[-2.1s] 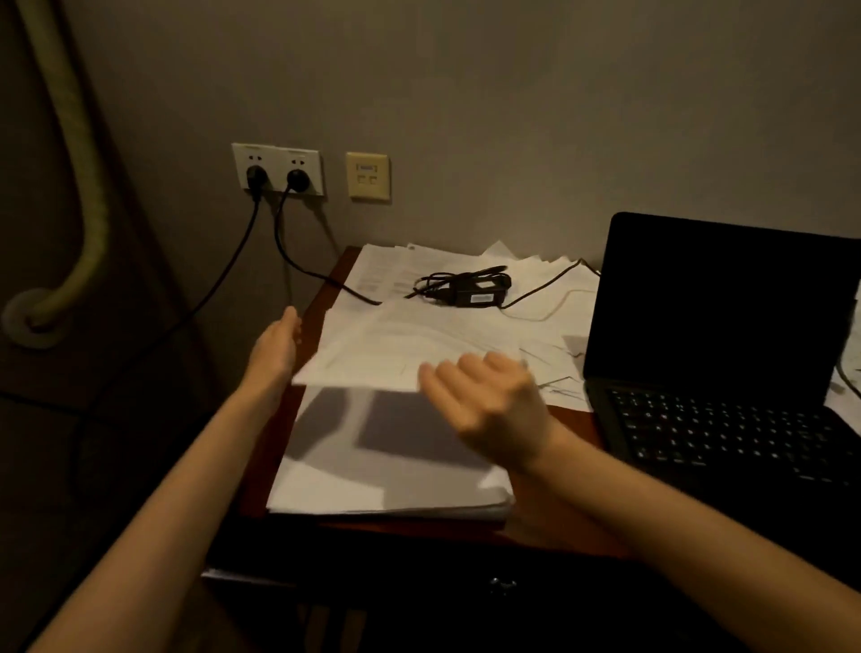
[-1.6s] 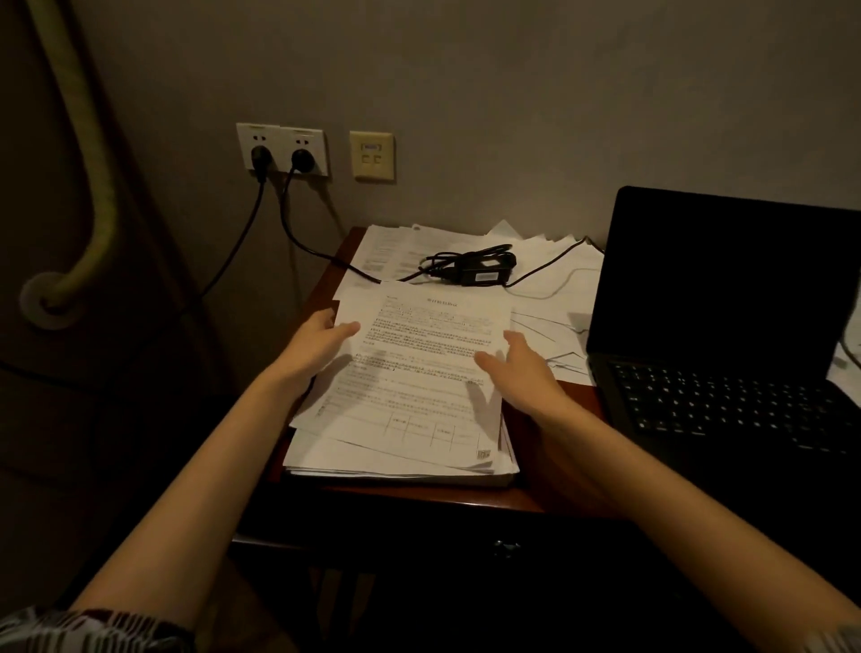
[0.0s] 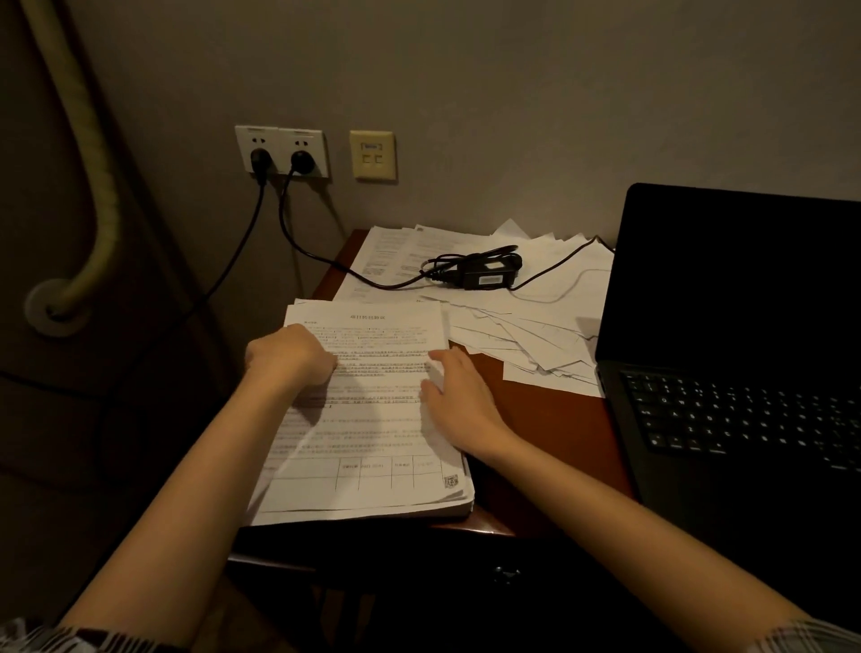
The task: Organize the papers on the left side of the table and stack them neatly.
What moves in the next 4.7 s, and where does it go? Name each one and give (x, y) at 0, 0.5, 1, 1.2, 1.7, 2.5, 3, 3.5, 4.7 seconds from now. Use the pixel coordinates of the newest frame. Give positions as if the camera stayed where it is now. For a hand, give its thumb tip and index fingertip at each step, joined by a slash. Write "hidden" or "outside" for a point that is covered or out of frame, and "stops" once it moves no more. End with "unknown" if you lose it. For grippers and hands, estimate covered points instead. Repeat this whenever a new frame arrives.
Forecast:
bunch of blank-backed papers: (531, 303) (536, 282) (520, 247) (499, 208) (479, 134) (452, 126) (395, 189) (416, 306) (388, 386)
left hand: (332, 354)/(301, 354) (464, 333)/(430, 286) (455, 330)/(421, 292) (457, 322)/(418, 287) (430, 264)/(375, 248) (368, 185)/(329, 121) (329, 198)/(306, 185) (376, 282)/(356, 268) (311, 344)/(291, 357)
right hand: (427, 374)/(429, 347) (490, 309)/(490, 299) (506, 267)/(500, 264) (528, 193)/(521, 193) (553, 90)/(541, 110) (551, 126)/(552, 108) (542, 213)/(541, 222) (544, 265)/(536, 264) (542, 294)/(532, 313)

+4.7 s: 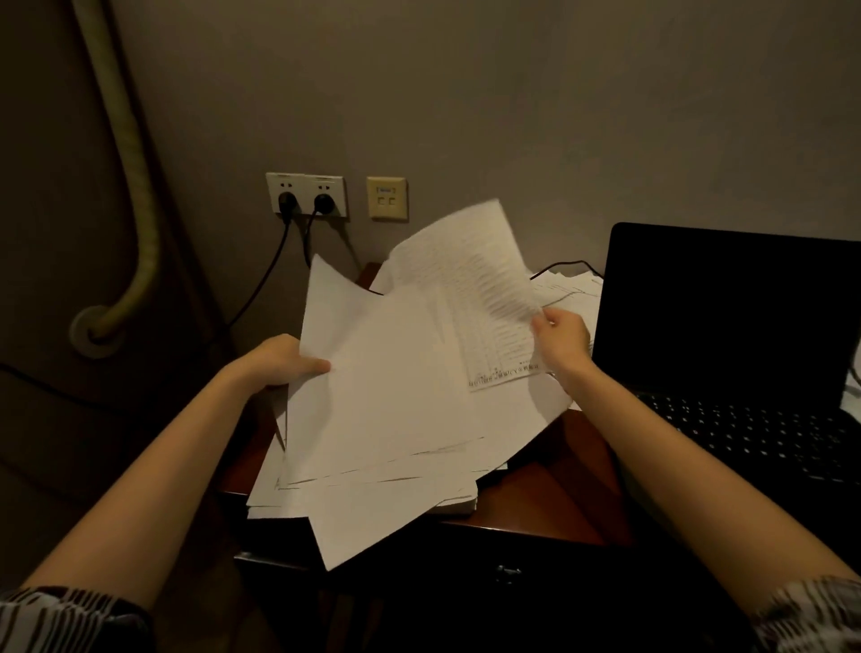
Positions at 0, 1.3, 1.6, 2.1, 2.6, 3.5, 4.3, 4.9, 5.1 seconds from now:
bunch of blank-backed papers: (404, 384) (401, 364) (414, 314) (419, 267) (419, 282) (408, 274) (410, 255) (404, 358) (396, 313)
left hand: (332, 361)/(314, 373) (345, 381)/(355, 338) (354, 320)/(357, 279) (360, 277)/(353, 269) (364, 320)/(363, 271) (347, 267)/(320, 229) (363, 297)/(352, 293) (352, 342)/(332, 346) (331, 317)/(323, 317)
right hand: (538, 319)/(529, 335) (493, 347)/(479, 371) (522, 284)/(463, 298) (531, 206)/(486, 219) (481, 268)/(472, 253) (460, 282)/(474, 252) (479, 302)/(477, 303) (459, 362)/(472, 358) (461, 327)/(464, 303)

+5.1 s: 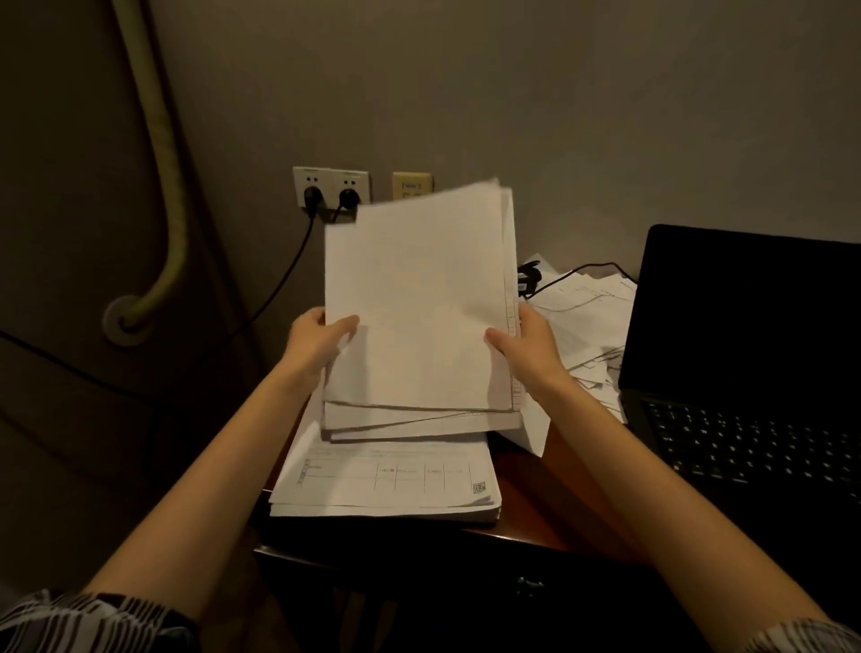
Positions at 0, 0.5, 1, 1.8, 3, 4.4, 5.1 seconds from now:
bunch of blank-backed papers: (421, 312) (394, 295) (391, 285) (239, 314) (319, 429) (386, 501) (386, 499)
sheet with round stamps: hidden hidden hidden (363, 368) (349, 421) (371, 445) (371, 450)
left hand: (355, 315)/(347, 314) (319, 272)/(311, 261) (351, 283)/(335, 271) (232, 350)/(242, 360) (310, 371)/(301, 378) (329, 411)/(291, 377) (348, 486)/(346, 415)
right hand: (488, 329)/(491, 304) (455, 299)/(462, 280) (441, 301)/(444, 281) (402, 417)/(397, 381) (322, 362)/(330, 392) (446, 409)/(465, 393) (441, 425)/(460, 393)

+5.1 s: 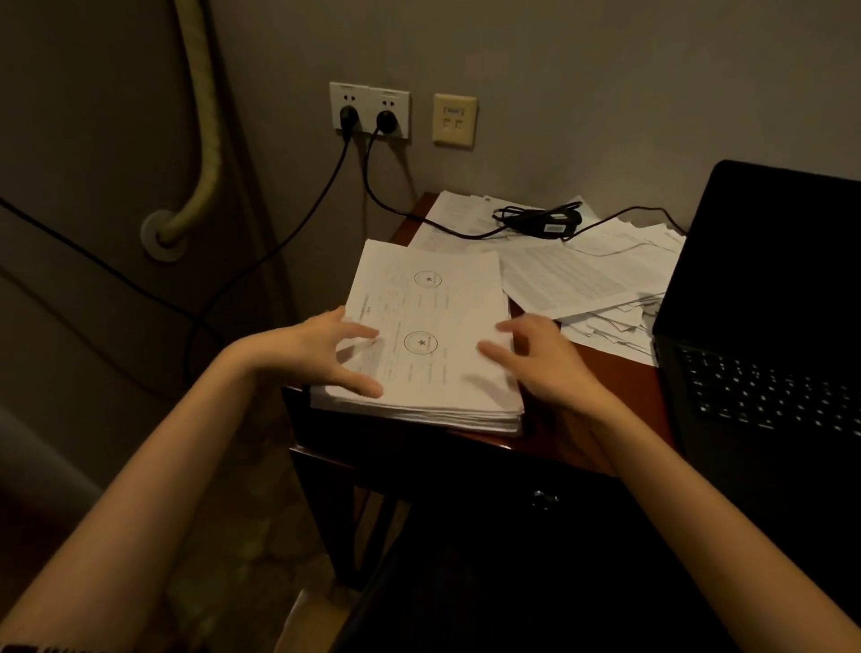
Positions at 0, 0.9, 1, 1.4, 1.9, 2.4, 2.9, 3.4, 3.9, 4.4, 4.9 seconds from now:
sheet with dense printed table: (565, 275) (476, 249) (447, 293) (426, 323) (447, 291) stops
bunch of printed forms: hidden (608, 253) (608, 253) (608, 253) (608, 253) (609, 244) (599, 219) (547, 150) (470, 318) (486, 206) (465, 192)
left hand: (384, 391)/(381, 333) (367, 236)/(392, 243) (334, 231)/(358, 237) (385, 282)/(365, 264) (541, 313)/(516, 260) (514, 295)/(496, 251) (516, 287)/(493, 255) (431, 169)/(499, 225) (413, 305)/(420, 293) (428, 207)/(427, 177) (412, 204)/(386, 169)
right hand: (474, 347)/(493, 321) (492, 323)/(481, 299) (481, 354)/(465, 340) (471, 390)/(447, 367) (579, 298)/(575, 268) (605, 273)/(601, 263) (634, 238)/(625, 227) (620, 158)/(608, 158) (508, 381)/(489, 356) (570, 221)/(561, 209) (563, 180)/(524, 192)

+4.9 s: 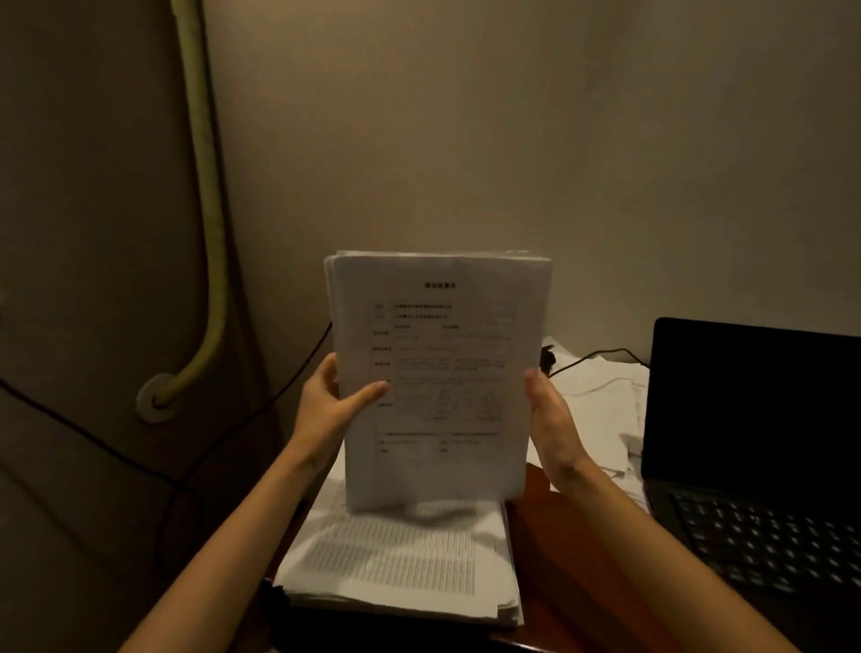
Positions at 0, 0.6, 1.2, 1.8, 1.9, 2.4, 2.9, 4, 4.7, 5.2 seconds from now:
bunch of printed forms: (437, 377) (430, 367) (405, 496) (415, 501) (415, 502) (412, 492) stops
bunch of papers with certificate: hidden (571, 427) (571, 427) (571, 427) (571, 427) (571, 427) (571, 427) (561, 412) (554, 329) (563, 273)
left hand: (392, 384)/(369, 353) (367, 401)/(370, 394) (339, 477)/(322, 449) (373, 606)/(373, 495) (380, 613)/(374, 509) (411, 530)/(389, 522) (522, 446)/(494, 397) (497, 433)/(476, 397) (502, 400)/(468, 375) (491, 366)/(440, 360)
right hand: (521, 361)/(493, 363) (494, 412)/(481, 409) (457, 510)/(469, 487) (450, 601)/(468, 500) (448, 606)/(462, 507) (480, 501)/(482, 478) (533, 446)/(546, 421) (567, 420)/(562, 397) (604, 298)/(593, 296) (644, 255)/(637, 266)

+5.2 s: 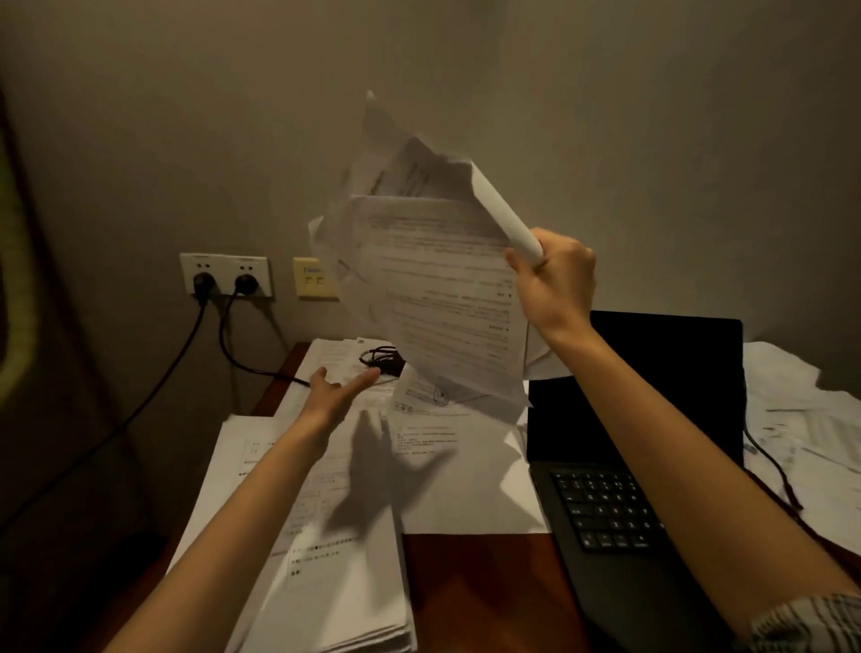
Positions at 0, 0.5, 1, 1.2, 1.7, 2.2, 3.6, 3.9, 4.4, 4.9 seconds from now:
bunch of papers with certificate: (437, 269) (435, 358) (433, 403) (455, 402) (431, 463) (438, 490) (466, 468) (471, 464) (427, 348) (409, 332)
left hand: (377, 368)/(323, 365) (304, 352)/(351, 382) (361, 472)/(362, 465) (376, 483)/(314, 452) (332, 511)/(309, 459) (351, 512)/(323, 459) (342, 508)/(337, 477) (342, 507)/(336, 475) (353, 464)/(295, 418) (330, 340)/(293, 313)
right hand: (516, 249)/(510, 260) (507, 367)/(502, 374) (501, 388)/(501, 384) (525, 394)/(529, 381) (507, 533)/(454, 490) (386, 593)/(395, 515) (420, 522)/(431, 497) (446, 517)/(436, 492) (460, 421)/(459, 414) (480, 378)/(479, 366)

